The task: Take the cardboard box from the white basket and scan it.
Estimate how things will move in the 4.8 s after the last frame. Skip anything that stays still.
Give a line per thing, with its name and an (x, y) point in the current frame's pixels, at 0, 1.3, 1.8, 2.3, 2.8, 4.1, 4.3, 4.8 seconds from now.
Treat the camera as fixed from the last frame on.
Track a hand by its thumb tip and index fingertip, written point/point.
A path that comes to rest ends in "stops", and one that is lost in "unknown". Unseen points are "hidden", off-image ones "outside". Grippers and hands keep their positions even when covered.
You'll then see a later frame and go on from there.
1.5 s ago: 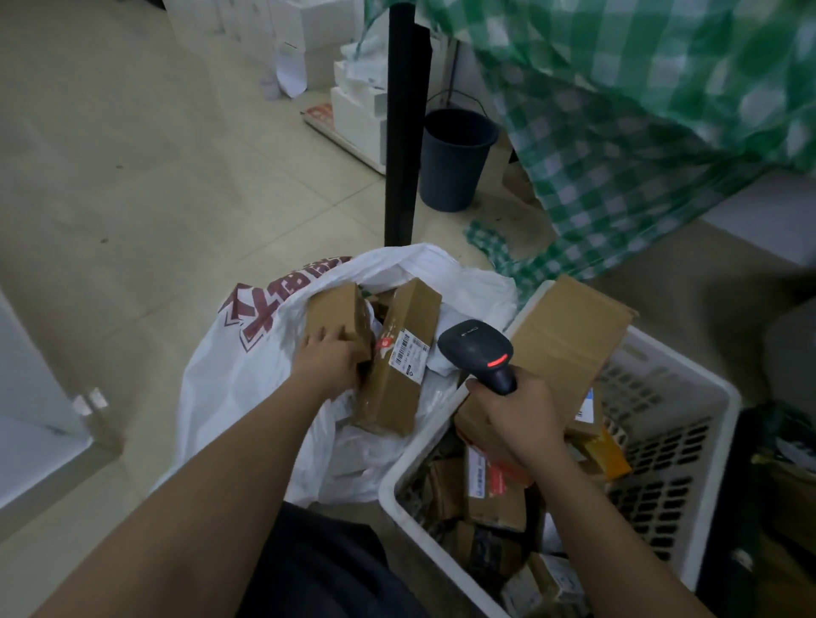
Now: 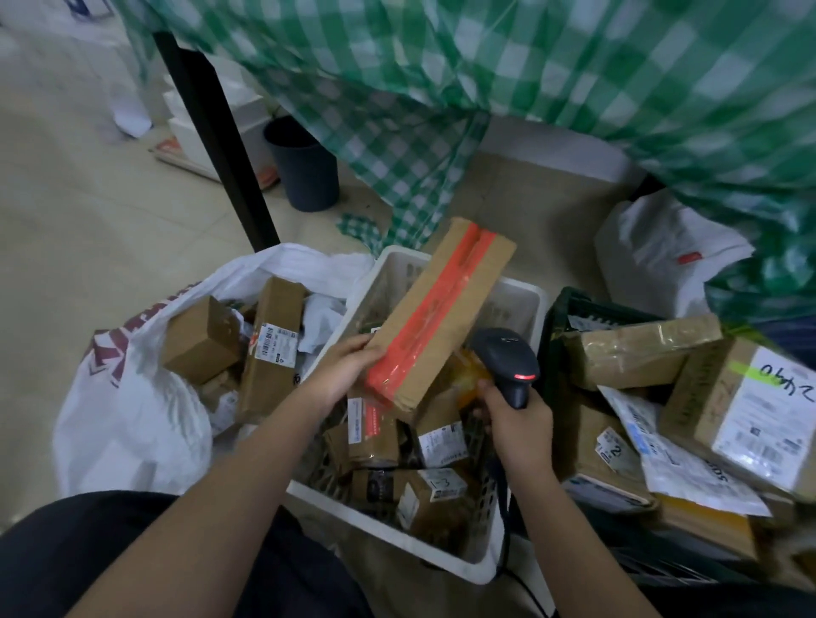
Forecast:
black handheld barcode scanner: (506, 361) (474, 324) (482, 320) (482, 341) (464, 357) (467, 343) (468, 344) (377, 270)
long cardboard box with red tape: (436, 316) (411, 343) (416, 364) (401, 379) (385, 392) (399, 353) (400, 353) (301, 289)
left hand: (391, 347)/(386, 340) (410, 330)/(391, 318) (395, 333)/(386, 337) (378, 336)/(362, 321) (356, 348)/(338, 332) (393, 335)/(356, 302) (391, 334)/(354, 302) (283, 264)/(245, 244)
right hand: (480, 382)/(485, 382) (458, 347)/(461, 355) (462, 343)/(468, 345) (464, 359)/(472, 355) (448, 370)/(454, 371) (461, 377)/(462, 395) (463, 377)/(465, 399) (392, 305)/(392, 321)

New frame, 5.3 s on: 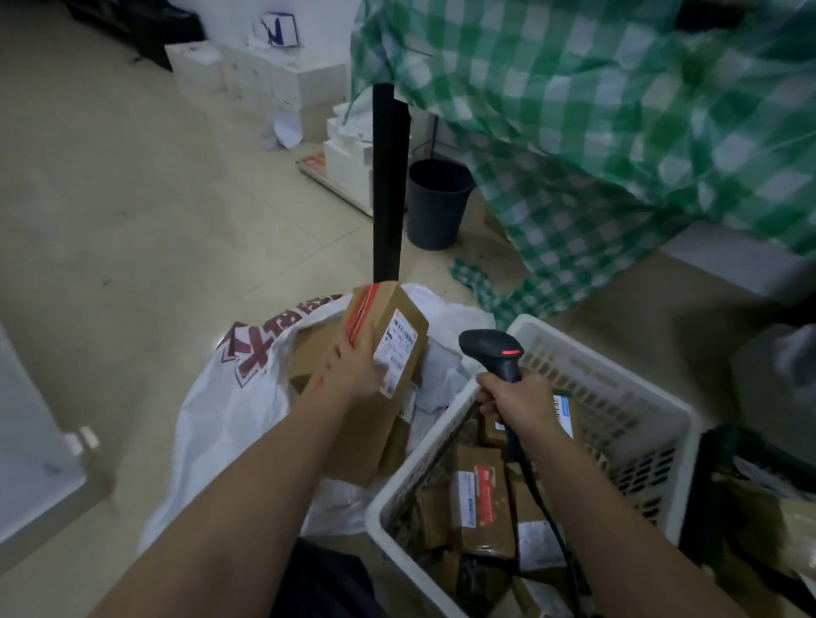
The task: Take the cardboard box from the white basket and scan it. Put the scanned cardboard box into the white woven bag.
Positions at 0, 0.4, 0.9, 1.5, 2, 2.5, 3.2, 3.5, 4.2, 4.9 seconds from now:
black handheld barcode scanner: (493, 350) (499, 368) (517, 486) hidden hidden (502, 479) stops
white woven bag with maroon print: (249, 408) (249, 408) (249, 408) (249, 408) (277, 436) (238, 404) (255, 384) (286, 380) (268, 383) (300, 336)
long cardboard box with red tape: (366, 378) (365, 383) (355, 387) (348, 387) (323, 371) (281, 354) (295, 355) (307, 347) (327, 325) (327, 325)
left hand: (397, 356)/(366, 306) (375, 386)/(352, 326) (427, 456)/(420, 419) (358, 352)/(345, 316) (270, 344)/(270, 356) (232, 287)/(244, 284) (336, 355)/(299, 318) (333, 370)/(304, 314) (249, 349)/(244, 336) (254, 171)/(264, 174)
right hand: (481, 377)/(483, 386) (490, 395)/(491, 403) (506, 528)/(512, 507) (407, 386)/(424, 344) (322, 366)/(366, 312) (291, 371)/(330, 332) (391, 355)/(413, 341) (429, 347)/(460, 335) (409, 319)/(403, 315) (471, 222)/(458, 223)

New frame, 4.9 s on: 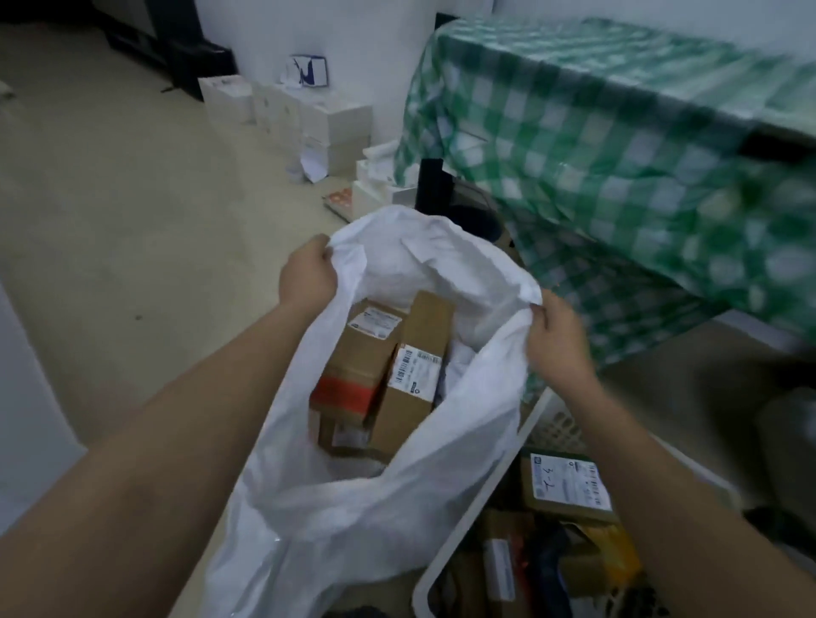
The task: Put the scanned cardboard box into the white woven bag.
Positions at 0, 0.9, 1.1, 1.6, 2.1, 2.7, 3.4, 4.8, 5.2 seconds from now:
white woven bag with maroon print: (376, 433) (402, 447) (404, 446) (390, 438) (383, 449) (381, 450) (370, 343) (359, 336) (359, 336)
left hand: (324, 252)/(330, 251) (365, 407)/(332, 345) (324, 411)/(281, 367) (357, 345)/(333, 350) (346, 287)/(334, 292) (295, 290)/(286, 295) (291, 46)/(297, 56) outside (591, 555)/(624, 509)
right hand: (533, 311)/(517, 309) (526, 478)/(535, 463) (526, 462)/(544, 464) (501, 408)/(495, 411) (537, 435)/(534, 462) (529, 464)/(539, 447) (544, 283)/(538, 249) outside outside

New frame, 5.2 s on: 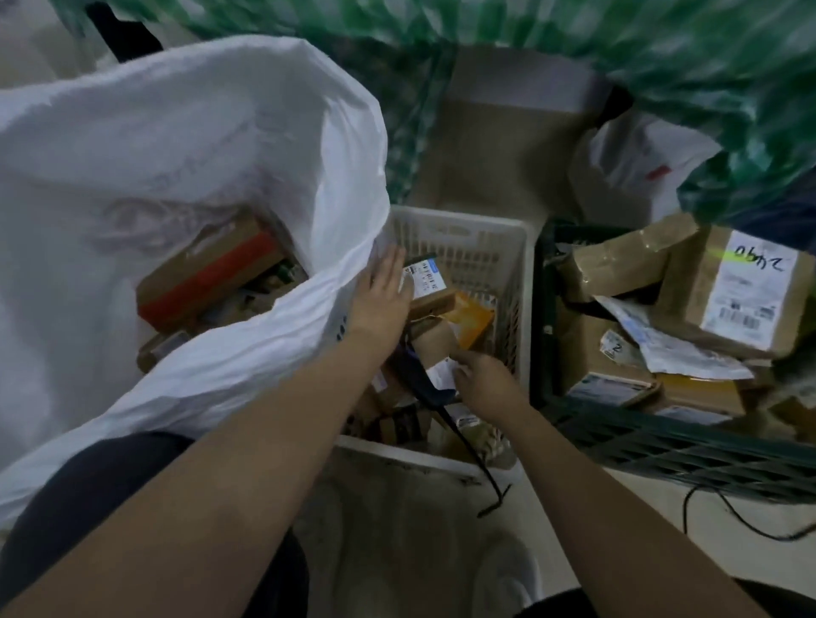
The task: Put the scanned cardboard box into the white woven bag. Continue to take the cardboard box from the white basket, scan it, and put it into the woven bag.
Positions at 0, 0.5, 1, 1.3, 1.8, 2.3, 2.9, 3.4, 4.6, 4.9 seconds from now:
black handheld barcode scanner: (408, 367) (399, 345) (404, 353) (454, 321) (489, 303) (536, 251) (555, 237) (490, 274) (454, 202) (328, 129)
white woven bag with maroon print: (179, 261) (141, 280) (204, 281) stops
cardboard box with green tape marked 3-2: (422, 285) (422, 285) (422, 285) (418, 284) (420, 288) (446, 271) (449, 302) (411, 292) (290, 203) (113, 126)
left hand: (396, 311)/(409, 264) (311, 267)/(298, 213) (389, 310)/(400, 274) (402, 278)/(403, 256) (427, 315)/(404, 260) (474, 295)/(405, 235) (423, 295)/(397, 244) (401, 292)/(351, 244) (272, 189)/(210, 126) (146, 145)/outside
right hand: (455, 367)/(451, 352) (401, 343)/(398, 344) (396, 374)/(418, 336) (438, 336)/(448, 333) (475, 316)/(477, 323) (508, 255)/(516, 259) (526, 259)/(524, 262) (462, 321)/(477, 346) (412, 245)/(422, 274) (286, 171)/(295, 180)

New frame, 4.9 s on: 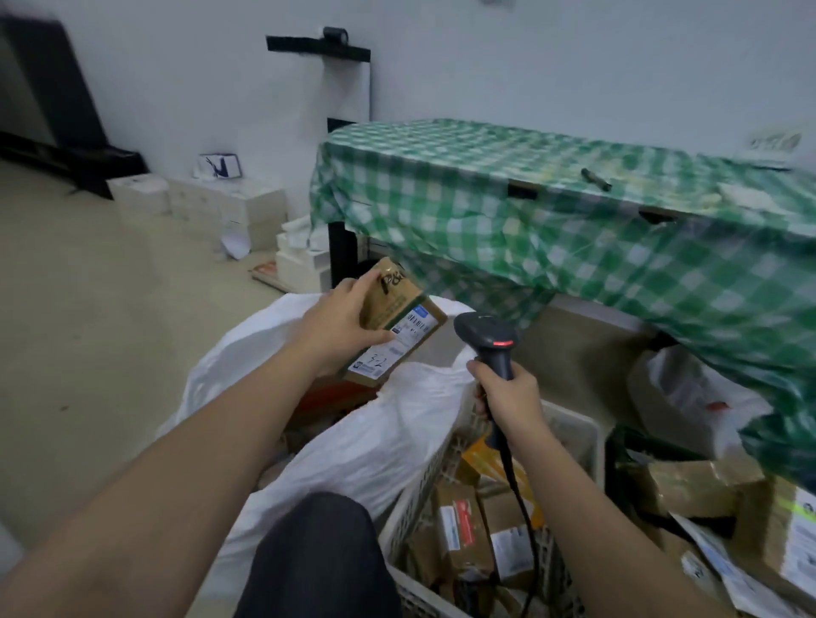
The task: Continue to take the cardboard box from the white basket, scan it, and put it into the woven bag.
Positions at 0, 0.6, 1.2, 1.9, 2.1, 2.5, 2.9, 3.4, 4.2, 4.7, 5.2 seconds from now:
black handheld barcode scanner: (487, 339) (462, 359) (580, 469) (548, 486) (548, 487) (611, 470) (680, 467) (680, 426) (651, 379) (622, 386) (593, 414)
cardboard box with green tape marked 3-2: (389, 324) (334, 395) hidden hidden hidden hidden hidden hidden hidden hidden hidden
oblong cardboard box with wraparound white label: (507, 535) (507, 535) (507, 535) (504, 535) (507, 538) (536, 504) (548, 441) (523, 403) (510, 431) (495, 390) (490, 365)
left hand: (394, 333)/(380, 261) (363, 336)/(364, 322) (505, 448)/(504, 433) (512, 520)/(490, 485) (513, 521)/(498, 489) (541, 489)/(523, 440) (534, 427)/(483, 385) (481, 399)/(448, 356) (496, 488)/(483, 405) (511, 438)/(478, 379) (510, 410)/(478, 354)
right hand: (471, 366)/(477, 374) (447, 388)/(449, 395) (564, 500)/(566, 509) (531, 506)/(533, 510) (531, 507)/(533, 511) (582, 492)/(587, 497) (639, 486)/(639, 497) (636, 429)/(648, 433) (605, 395)/(617, 400) (599, 414)/(608, 421) (577, 449)/(584, 464)

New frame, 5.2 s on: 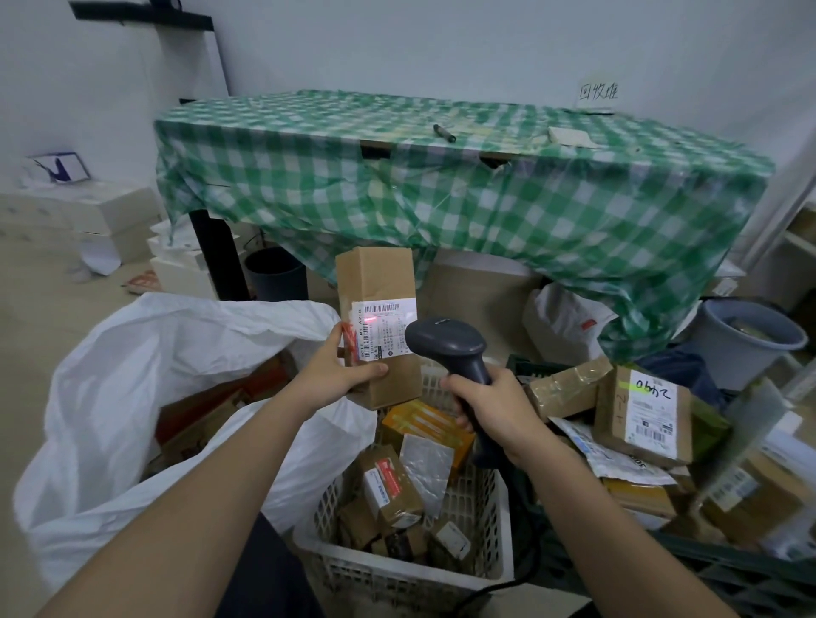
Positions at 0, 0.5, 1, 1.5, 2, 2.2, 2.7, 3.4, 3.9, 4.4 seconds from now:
black handheld barcode scanner: (450, 347) (430, 344) (381, 320) (418, 371) (467, 446) (461, 447) (474, 436) (491, 372) (489, 363) (473, 352)
oblong cardboard box with wraparound white label: (379, 327) (368, 329) (268, 301) (274, 354) (280, 400) (280, 400) (280, 400) hidden hidden hidden
small cardboard box with red sticker: (389, 487) (389, 487) (389, 487) (389, 487) (389, 487) (395, 482) (428, 444) (414, 380) (407, 405) (390, 372)
left hand: (388, 363)/(354, 317) (372, 366)/(333, 317) (241, 349)/(200, 282) (321, 358)/(319, 338) (407, 479)/(415, 450) (395, 532)/(416, 473) (436, 473)/(420, 427) (391, 355)/(381, 357) (358, 362)/(373, 381) (370, 390)/(342, 353)
right hand: (442, 381)/(448, 393) (421, 383)/(427, 394) (369, 355)/(372, 363) (408, 399)/(410, 410) (459, 468)/(469, 474) (454, 471)/(458, 477) (461, 455)/(463, 464) (465, 387)/(470, 382) (460, 395)/(472, 375) (453, 375)/(464, 374)

